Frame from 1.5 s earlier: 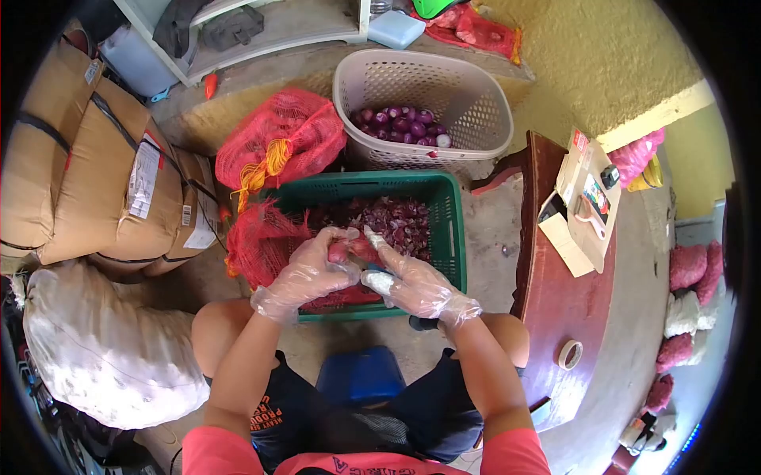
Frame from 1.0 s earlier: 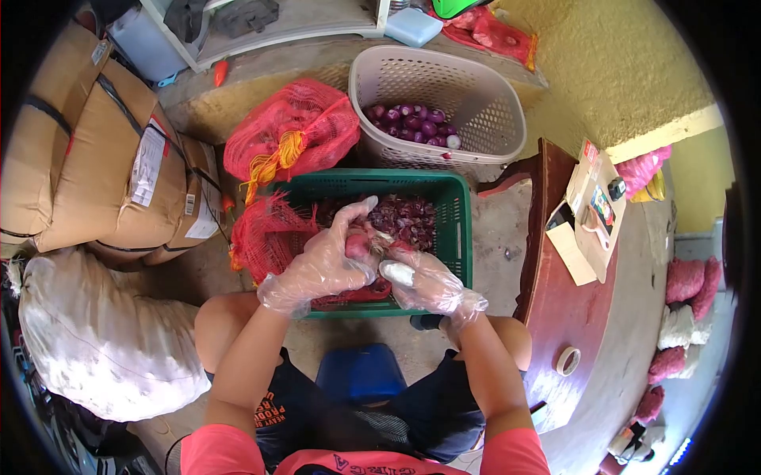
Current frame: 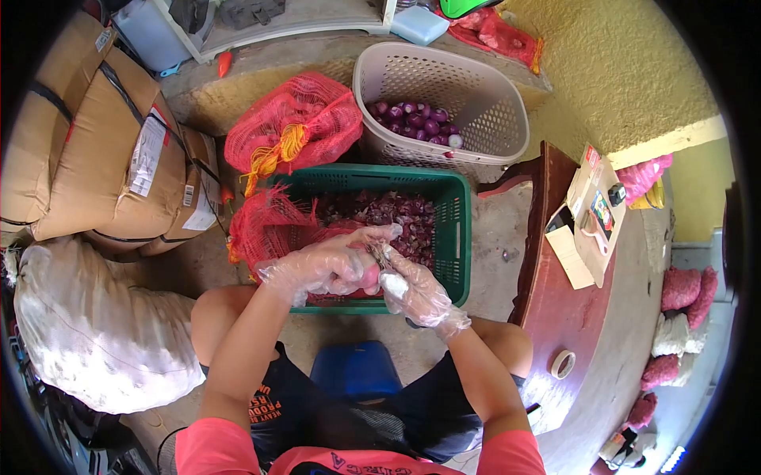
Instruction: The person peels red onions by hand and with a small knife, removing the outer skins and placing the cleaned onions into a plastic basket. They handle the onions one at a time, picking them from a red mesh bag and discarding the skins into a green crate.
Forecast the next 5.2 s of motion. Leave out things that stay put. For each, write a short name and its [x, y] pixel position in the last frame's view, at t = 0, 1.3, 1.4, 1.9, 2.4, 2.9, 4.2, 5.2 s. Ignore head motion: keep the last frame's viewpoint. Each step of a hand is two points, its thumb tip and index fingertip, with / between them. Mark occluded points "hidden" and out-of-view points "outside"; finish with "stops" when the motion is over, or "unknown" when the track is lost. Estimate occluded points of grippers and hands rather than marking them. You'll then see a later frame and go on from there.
red onion: [366, 273] [369, 246] [366, 243] [379, 244] [361, 243] [370, 238] [352, 248] [366, 236]
small knife with blue handle: [386, 268] [398, 253] [405, 246] [417, 251] [407, 251] [400, 254] [375, 254] [390, 237]
left hand: [349, 279]/[391, 234] [374, 250]/[378, 221] [374, 249]/[375, 220] [374, 243]/[386, 221] [365, 232]/[363, 214] [365, 241]/[367, 204] [348, 231]/[350, 207] [367, 229]/[374, 210]
right hand: [382, 281]/[372, 250] [393, 262]/[387, 228] [400, 256]/[394, 226] [413, 257]/[428, 230] [399, 259]/[411, 220] [396, 262]/[393, 223] [368, 265]/[373, 219] [388, 250]/[385, 217]

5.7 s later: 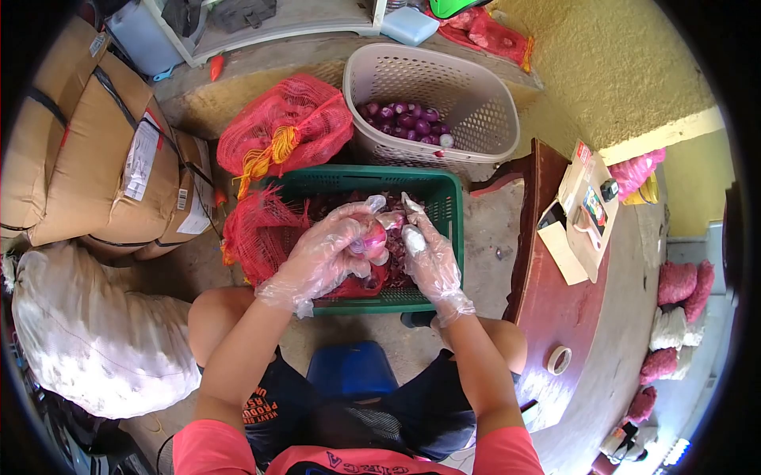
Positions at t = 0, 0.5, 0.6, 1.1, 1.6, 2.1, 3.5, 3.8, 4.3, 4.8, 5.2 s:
red onion: [369, 237] [360, 230] [361, 229] [364, 233] [365, 233] [358, 225] [359, 237] [364, 232] [361, 221] stops
small knife with blue handle: [410, 228] [408, 240] [407, 239] [416, 257] [411, 269] [385, 250] [376, 241] [383, 235] [393, 245] [386, 242] [383, 237]
left hand: [354, 220]/[371, 209] [339, 208]/[363, 198] [344, 213]/[363, 200] [356, 218]/[364, 203] [356, 217]/[363, 205] [353, 215]/[358, 195] [363, 226]/[370, 204] [363, 223]/[368, 199] [353, 219]/[355, 195] [359, 224]/[362, 199] [356, 224]/[361, 201]
right hand: [408, 231]/[406, 204] [401, 240]/[428, 202] [398, 241]/[423, 201] [409, 232]/[405, 218] [394, 248]/[407, 217] [380, 263]/[385, 211] [379, 254]/[380, 210] [384, 246]/[383, 205] [383, 257]/[394, 207] [383, 253]/[385, 209] [383, 250]/[381, 210]

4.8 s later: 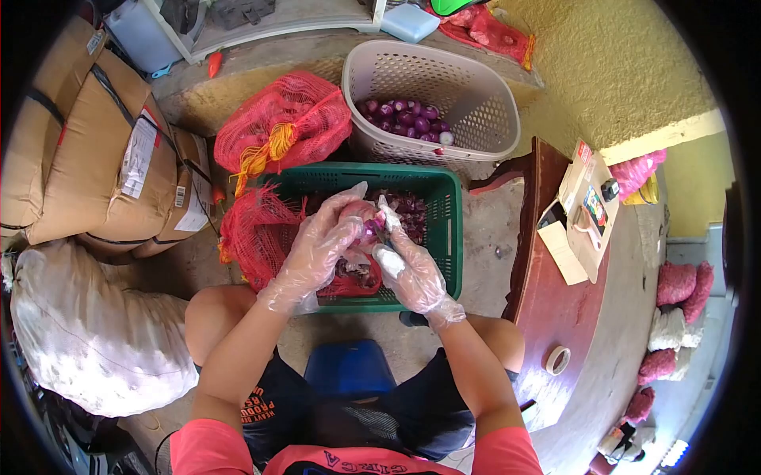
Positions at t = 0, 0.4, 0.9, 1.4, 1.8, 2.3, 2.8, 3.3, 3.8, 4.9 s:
red onion: [361, 221] [358, 223] [360, 230] [344, 227] [350, 229] [348, 231] [354, 236] [357, 238] stops
small knife with blue handle: [384, 241] [381, 236] [392, 227] [388, 242] [378, 251] [376, 250] [378, 247] [387, 238] [386, 245] [408, 221]
left hand: [357, 222]/[360, 197] [353, 222]/[358, 199] [336, 216]/[359, 200] [325, 209]/[346, 194] [331, 203]/[354, 197] [327, 205]/[358, 201] [335, 211]/[366, 208] [337, 211]/[367, 215] [366, 246]/[372, 215] [370, 257]/[368, 217]
right hand: [381, 252]/[383, 207] [381, 249]/[379, 208] [388, 237]/[390, 201] [379, 252]/[393, 201] [374, 265]/[380, 214] [373, 265]/[378, 213] [378, 260]/[377, 213] [385, 248]/[381, 211] [378, 261]/[377, 217] [403, 229]/[405, 195]

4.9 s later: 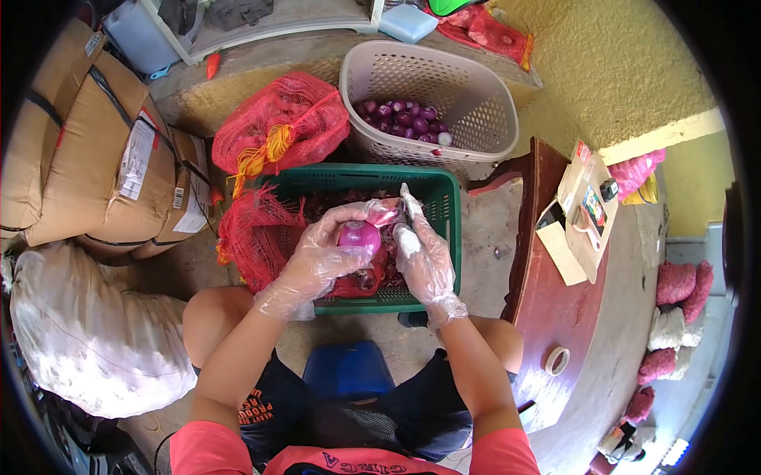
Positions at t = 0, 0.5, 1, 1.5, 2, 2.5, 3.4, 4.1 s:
red onion: [358, 239] [357, 240] [352, 237] [356, 236] [347, 224] stops
small knife with blue handle: [405, 222] [407, 220] [385, 249] [392, 231] [380, 242] stops
left hand: [367, 258]/[364, 218] [370, 260]/[365, 213] [361, 253]/[354, 211] [362, 251]/[361, 204] [352, 234]/[340, 201] [359, 243]/[342, 207] stops
right hand: [400, 231]/[403, 196] [398, 231]/[405, 194] [380, 260]/[374, 222] [388, 240]/[384, 213] [376, 256]/[387, 205] [371, 264]/[375, 214] [372, 257]/[373, 210] [377, 258]/[370, 216]

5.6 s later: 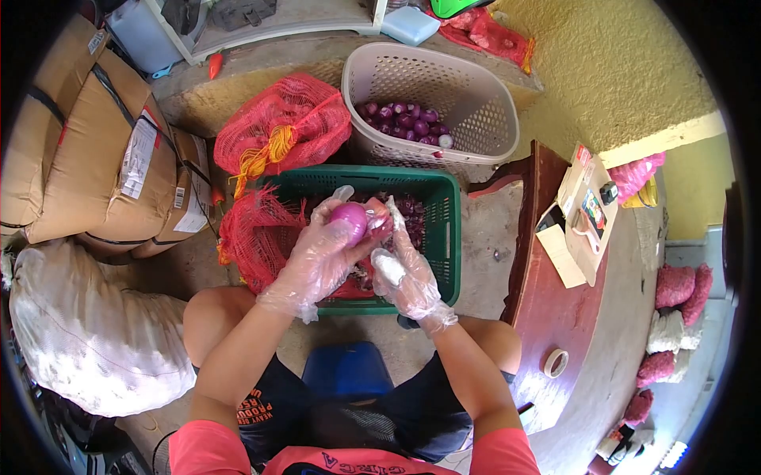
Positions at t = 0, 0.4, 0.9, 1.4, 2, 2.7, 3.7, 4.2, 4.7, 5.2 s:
small knife with blue handle: [388, 245] [378, 238] [392, 235] [384, 251] [376, 246] [371, 244] [373, 244] [384, 231] [396, 237] [380, 235]
left hand: [343, 223]/[346, 193] [358, 234]/[356, 205] [354, 235]/[351, 199] [361, 257]/[360, 208] [363, 248]/[360, 212] [359, 246]/[355, 213] [361, 250]/[354, 211] [367, 255]/[355, 211] [363, 258]/[357, 208] [365, 245]/[359, 205]
right hand: [378, 259]/[389, 211] [376, 253]/[381, 214] [385, 249]/[394, 203] [378, 267]/[380, 215] [376, 264]/[375, 218] [372, 264]/[368, 224] [376, 261]/[374, 217] [383, 246]/[381, 205] [387, 247]/[390, 201] [379, 249]/[378, 208]

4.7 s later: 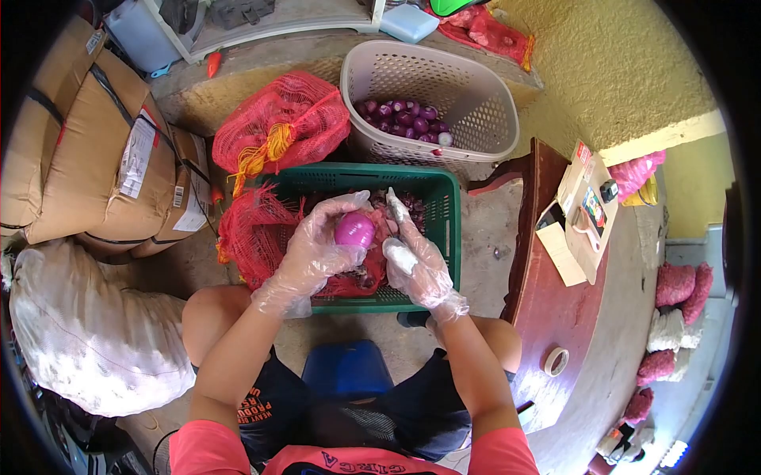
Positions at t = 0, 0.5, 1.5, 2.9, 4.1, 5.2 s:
small knife with blue handle: [395, 235] [378, 233] [375, 243] [375, 245] [392, 231] [378, 248]
left hand: [362, 256]/[356, 206] [363, 243]/[357, 203] [358, 238]/[354, 208] [350, 223]/[356, 208] [349, 219]/[360, 199] [339, 216]/[351, 198]
right hand: [386, 245]/[389, 199] [377, 247]/[376, 206] [376, 259]/[372, 219] [373, 264]/[373, 218] [388, 244]/[380, 211] [377, 268]/[377, 216]

